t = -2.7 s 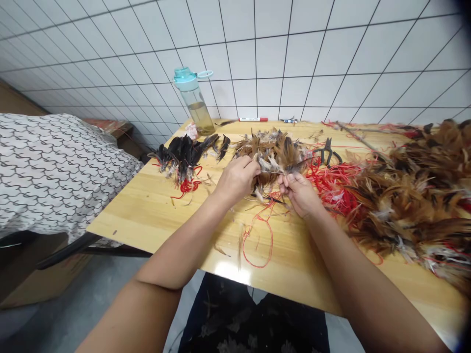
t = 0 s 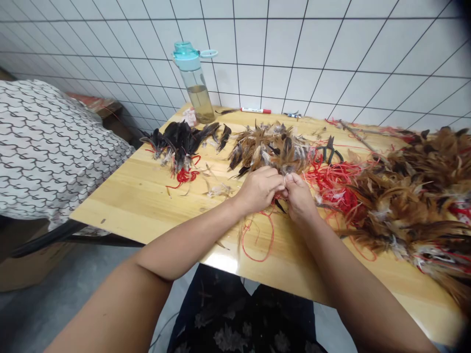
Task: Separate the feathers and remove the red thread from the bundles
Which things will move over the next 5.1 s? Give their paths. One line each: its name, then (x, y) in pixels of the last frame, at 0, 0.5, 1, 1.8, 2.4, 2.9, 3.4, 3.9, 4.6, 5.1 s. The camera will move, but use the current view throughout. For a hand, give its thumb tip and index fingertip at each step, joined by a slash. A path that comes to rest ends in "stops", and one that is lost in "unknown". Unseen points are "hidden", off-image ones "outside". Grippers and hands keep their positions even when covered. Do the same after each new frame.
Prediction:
small brown and black feather bundle: (283, 176) (278, 187) (268, 174) (279, 177) (273, 179) (272, 178) (272, 181) (273, 183) (275, 191) (275, 183)
right hand: (282, 170)/(286, 184) (281, 183)/(278, 189) (275, 181)/(278, 195) (278, 175)/(284, 187) (273, 181)/(268, 190) (270, 183)/(266, 189) (276, 184)/(281, 191) (284, 181)/(278, 192) (282, 193)/(270, 201) (279, 183)/(270, 188)

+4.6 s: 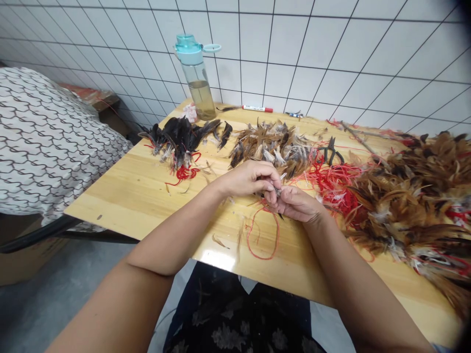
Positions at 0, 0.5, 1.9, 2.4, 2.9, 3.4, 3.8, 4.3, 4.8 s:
small brown and black feather bundle: (277, 191) (277, 182) (286, 179) (287, 177) (288, 177) (276, 182) (273, 175) (273, 171) (279, 169)
left hand: (273, 188)/(279, 190) (276, 179)/(275, 180) (280, 179)/(278, 178) (283, 180)/(281, 179) (276, 188)/(279, 185) (277, 189)/(273, 187) (279, 183)/(273, 184) (280, 177)/(271, 179) (280, 175)/(277, 174)
right hand: (284, 193)/(272, 201) (282, 183)/(272, 188) (281, 185)/(279, 185) (283, 181)/(282, 183) (281, 178)/(283, 183) (275, 179)/(279, 184) (276, 181)/(284, 188) (270, 181)/(279, 185) (275, 178)/(277, 187)

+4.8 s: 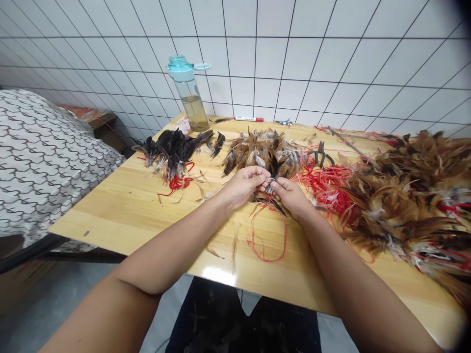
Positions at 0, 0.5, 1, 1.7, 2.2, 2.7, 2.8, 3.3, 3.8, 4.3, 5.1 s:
small brown and black feather bundle: (270, 173) (274, 165) (270, 173) (279, 165) (275, 168) (280, 166) (278, 167) (273, 171) (270, 177) (266, 189) (266, 190)
left hand: (272, 178)/(269, 177) (260, 164)/(255, 160) (266, 180)/(267, 181) (262, 169)/(260, 169) (270, 175)/(273, 172) (270, 172)/(274, 171) (272, 172)/(275, 174) (271, 169)/(260, 171) (270, 184)/(271, 177) (268, 196)/(275, 187) (273, 194)/(268, 192)
right hand: (267, 182)/(270, 191) (273, 178)/(274, 186) (268, 184)/(273, 192) (277, 173)/(282, 184) (272, 176)/(275, 184) (275, 176)/(276, 181) (273, 177)/(272, 181) (269, 178)/(268, 185) (264, 181)/(269, 191) (263, 189)/(264, 198) (267, 193)/(266, 197)

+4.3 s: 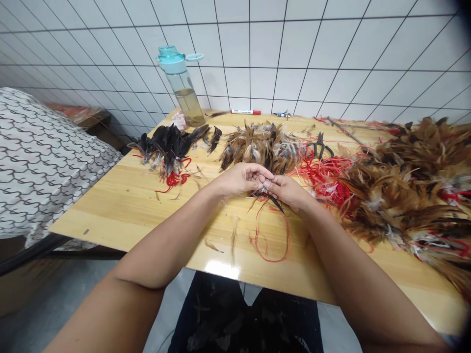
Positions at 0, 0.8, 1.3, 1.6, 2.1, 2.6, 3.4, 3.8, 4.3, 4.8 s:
left hand: (266, 190)/(273, 180) (271, 187)/(266, 185) (268, 175)/(265, 177) (269, 186)/(269, 177) (269, 188)/(267, 183) (267, 179)/(263, 181) (267, 181)/(266, 180) (265, 181)/(268, 175) (265, 173)/(263, 170) (268, 170)/(262, 169)
right hand: (261, 183)/(263, 191) (266, 187)/(265, 191) (262, 184)/(265, 192) (264, 184)/(264, 192) (266, 186)/(264, 191) (263, 184)/(266, 185) (265, 183)/(263, 178) (269, 181)/(267, 183) (268, 178)/(269, 179) (266, 181)/(265, 181)

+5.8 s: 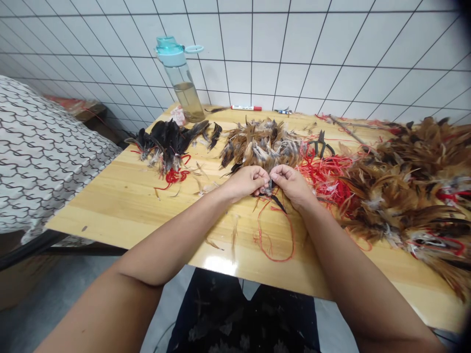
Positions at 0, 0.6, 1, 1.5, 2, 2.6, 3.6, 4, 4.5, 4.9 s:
left hand: (268, 182)/(268, 183) (275, 182)/(268, 186) (269, 181)/(268, 176) (269, 182)/(270, 179) (272, 182)/(272, 178) (268, 177)/(271, 175) (270, 178)/(272, 177) (265, 173)/(270, 172) stops

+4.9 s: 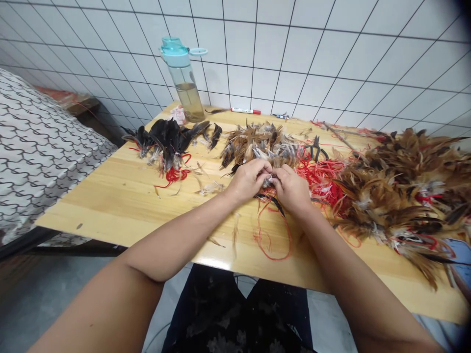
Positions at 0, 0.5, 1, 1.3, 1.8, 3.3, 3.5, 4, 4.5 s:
small brown and black feather bundle: (269, 181) (273, 183) (279, 183) (284, 181) (288, 183) (285, 191) (289, 190) stops
left hand: (266, 174)/(271, 173) (270, 176)/(272, 177) (274, 181)/(277, 180) (274, 184)/(277, 181) (281, 189)/(278, 180) (282, 183)/(276, 183) (282, 187)/(275, 187) (283, 193)/(278, 194) (286, 188)/(284, 181)
right hand: (272, 178)/(270, 175) (279, 179)/(274, 178) (286, 180)/(276, 180) (293, 177)/(281, 179) (291, 175)/(285, 178) (287, 186)/(285, 190) (297, 183)/(292, 188) (299, 179)/(296, 183) (300, 180)/(296, 186)

